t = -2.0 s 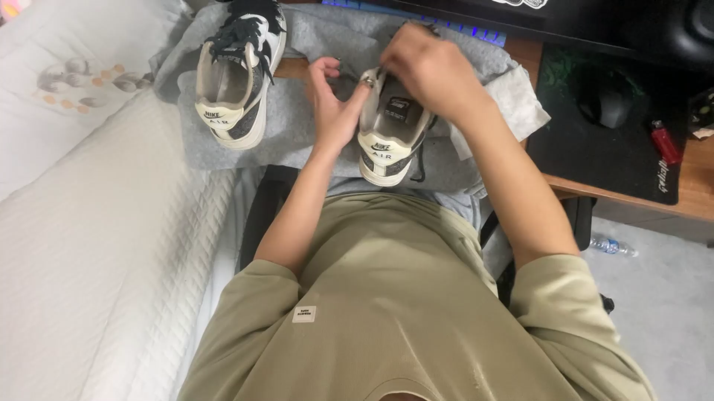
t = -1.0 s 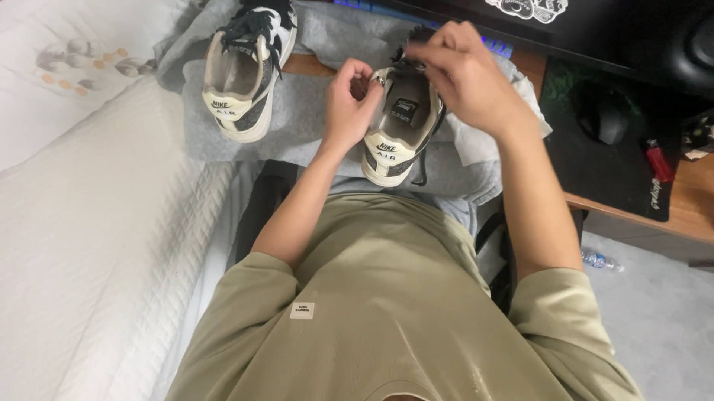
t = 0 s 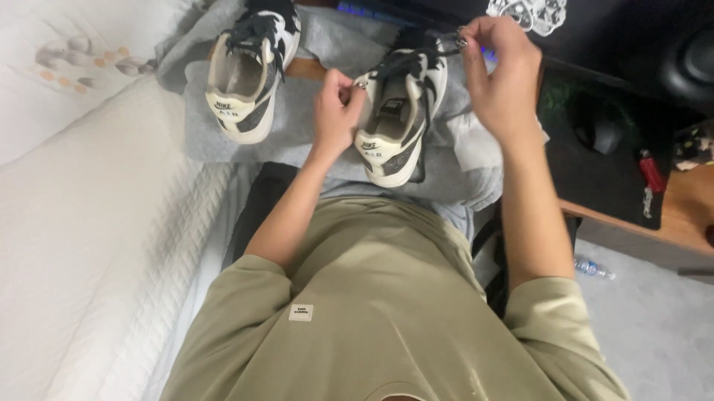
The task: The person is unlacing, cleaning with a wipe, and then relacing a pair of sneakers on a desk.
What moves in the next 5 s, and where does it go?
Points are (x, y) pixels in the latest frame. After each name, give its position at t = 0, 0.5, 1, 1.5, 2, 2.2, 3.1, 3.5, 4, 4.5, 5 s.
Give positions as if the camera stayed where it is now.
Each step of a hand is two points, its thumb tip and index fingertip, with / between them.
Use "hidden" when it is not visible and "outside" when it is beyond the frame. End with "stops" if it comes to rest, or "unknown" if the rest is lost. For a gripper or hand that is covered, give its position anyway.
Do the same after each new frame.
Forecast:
black and white Nike sneaker: (404, 109) (411, 112) (413, 114) (414, 121) (415, 126) (415, 124) (413, 126) (415, 125) (411, 128) (411, 131) (413, 124)
black shoelace: (415, 58) (421, 83) (425, 93) (432, 97) hidden hidden hidden hidden (432, 85) stops
left hand: (360, 87)/(352, 94) (389, 87)/(399, 72) (413, 91)/(416, 96) (437, 100)/(436, 90) (434, 89)/(431, 97) (438, 85)/(436, 91) (432, 97)/(439, 85) (429, 103)/(440, 91) (431, 85)/(429, 81) (434, 100)/(435, 96) (412, 76)/(420, 73)
right hand: (473, 40)/(471, 38) (430, 106)/(451, 102) (440, 122)/(432, 95) (456, 109)/(446, 108) (460, 109)/(448, 103) (459, 108)/(450, 102) (454, 102)/(451, 97) stops

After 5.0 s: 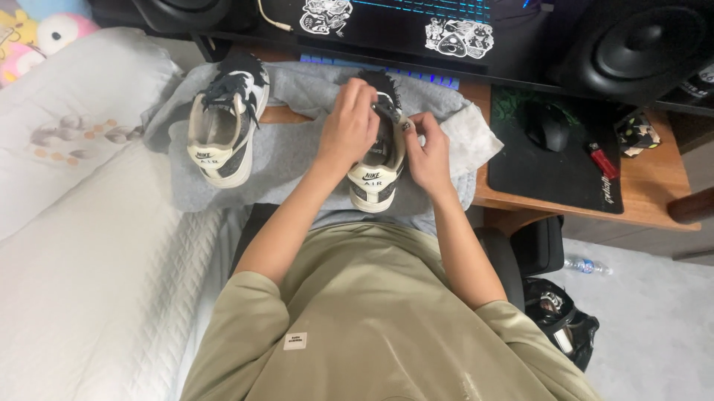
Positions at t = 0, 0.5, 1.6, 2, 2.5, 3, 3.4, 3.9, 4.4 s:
black shoelace: (385, 111) hidden (361, 109) (375, 106) (377, 109) (379, 107) (377, 106) (378, 108) (377, 112)
left hand: (368, 107)/(373, 104) (386, 116)/(391, 112) (320, 94)/(330, 95) (354, 115)/(356, 93) (359, 114)/(360, 112) (361, 113)/(358, 111) (349, 111)/(356, 104) (349, 112)/(352, 105) (354, 115)/(354, 110)
right hand: (408, 125)/(406, 125) (407, 126)/(405, 124) (407, 126)/(402, 120) (407, 126)/(405, 112) (405, 113)/(397, 120) (405, 110)/(407, 109) (405, 108)/(406, 106) (409, 111)/(407, 109) (408, 113)/(405, 110)

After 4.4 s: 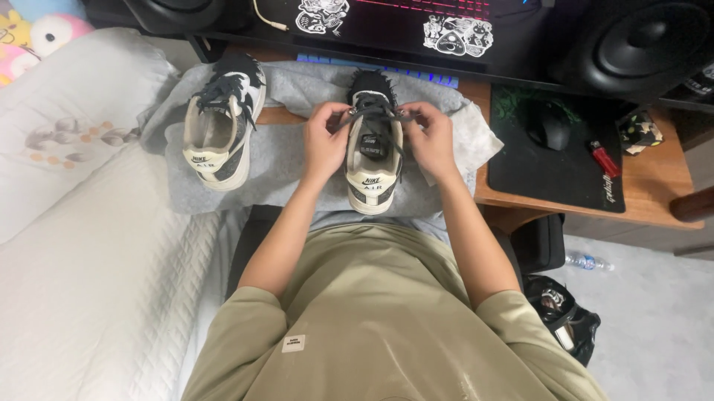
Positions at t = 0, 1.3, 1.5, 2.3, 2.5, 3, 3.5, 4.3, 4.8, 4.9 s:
left hand: (351, 114)/(351, 109) (335, 108)/(335, 103) (348, 124)/(339, 104) (335, 120)/(316, 126) (371, 193)/(379, 182) (363, 113)/(364, 109) (350, 102)/(354, 98) (362, 111)/(362, 109) stops
right hand: (406, 112)/(403, 109) (425, 97)/(418, 97) (428, 96)/(423, 98) (428, 150)/(415, 113) (404, 138)/(400, 119) (399, 114)/(398, 111) (401, 116)/(400, 111) (405, 114)/(404, 115) (404, 119)/(404, 117) (413, 115)/(411, 114)

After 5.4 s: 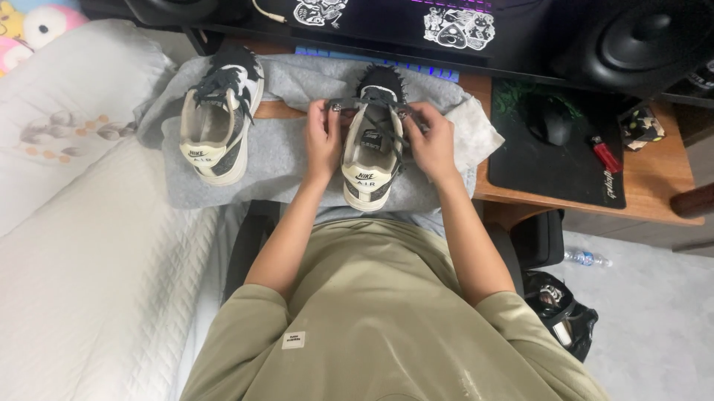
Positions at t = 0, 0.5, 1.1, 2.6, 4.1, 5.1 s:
black shoelace: (377, 105) (376, 106) (376, 105) (377, 106) (367, 104) (339, 106)
left hand: (332, 109)/(333, 107) (336, 112)/(341, 103) (339, 114)/(341, 104) (346, 121)/(346, 104) (326, 113)/(312, 106) (308, 124)/(300, 116)
right hand: (405, 118)/(403, 106) (402, 125)/(402, 111) (424, 108)/(418, 105) (423, 114)/(417, 110) (406, 123)/(394, 111) (384, 173)/(403, 164)

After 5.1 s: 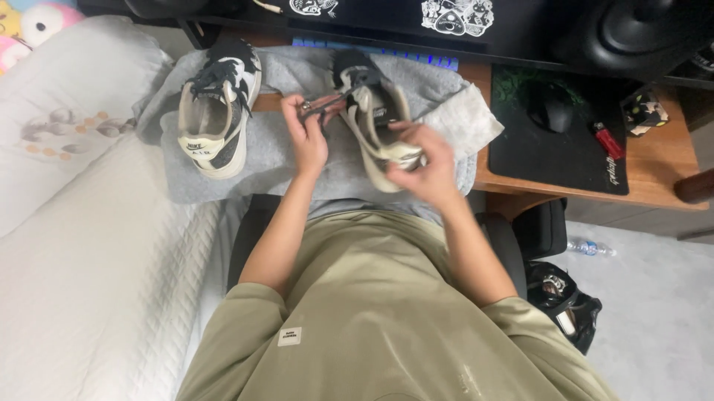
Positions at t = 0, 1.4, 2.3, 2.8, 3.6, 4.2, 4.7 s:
black and white Nike sneaker: (374, 117) (361, 108) stops
black shoelace: (338, 96) (344, 102) (330, 120) (334, 121) (335, 123) (335, 120) (336, 114)
left hand: (306, 114)/(299, 106) (343, 104)/(349, 84) (333, 105)/(344, 100) (325, 82)/(329, 60) (328, 88)/(332, 89) (328, 82)/(325, 87) (323, 72)/(333, 76)
right hand: (384, 161)/(402, 152) (374, 111)/(374, 94) (370, 115)/(368, 98) stops

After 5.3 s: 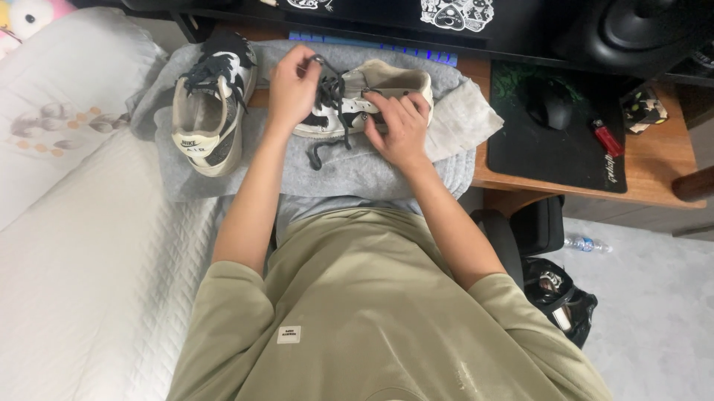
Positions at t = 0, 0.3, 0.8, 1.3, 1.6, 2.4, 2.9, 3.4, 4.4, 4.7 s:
black shoelace: (332, 98) (339, 103) (331, 102) (326, 87) (330, 90) (333, 87) (323, 85) (322, 86) (305, 76) (304, 77)
left hand: (316, 62)/(322, 69) (334, 79)/(342, 77) (319, 73)/(318, 36) (288, 57)/(295, 47) (318, 71)/(324, 42) (329, 69)/(334, 43) (285, 49)/(290, 46) (295, 59)/(300, 53) (345, 107)/(342, 103) (336, 108)/(339, 109)

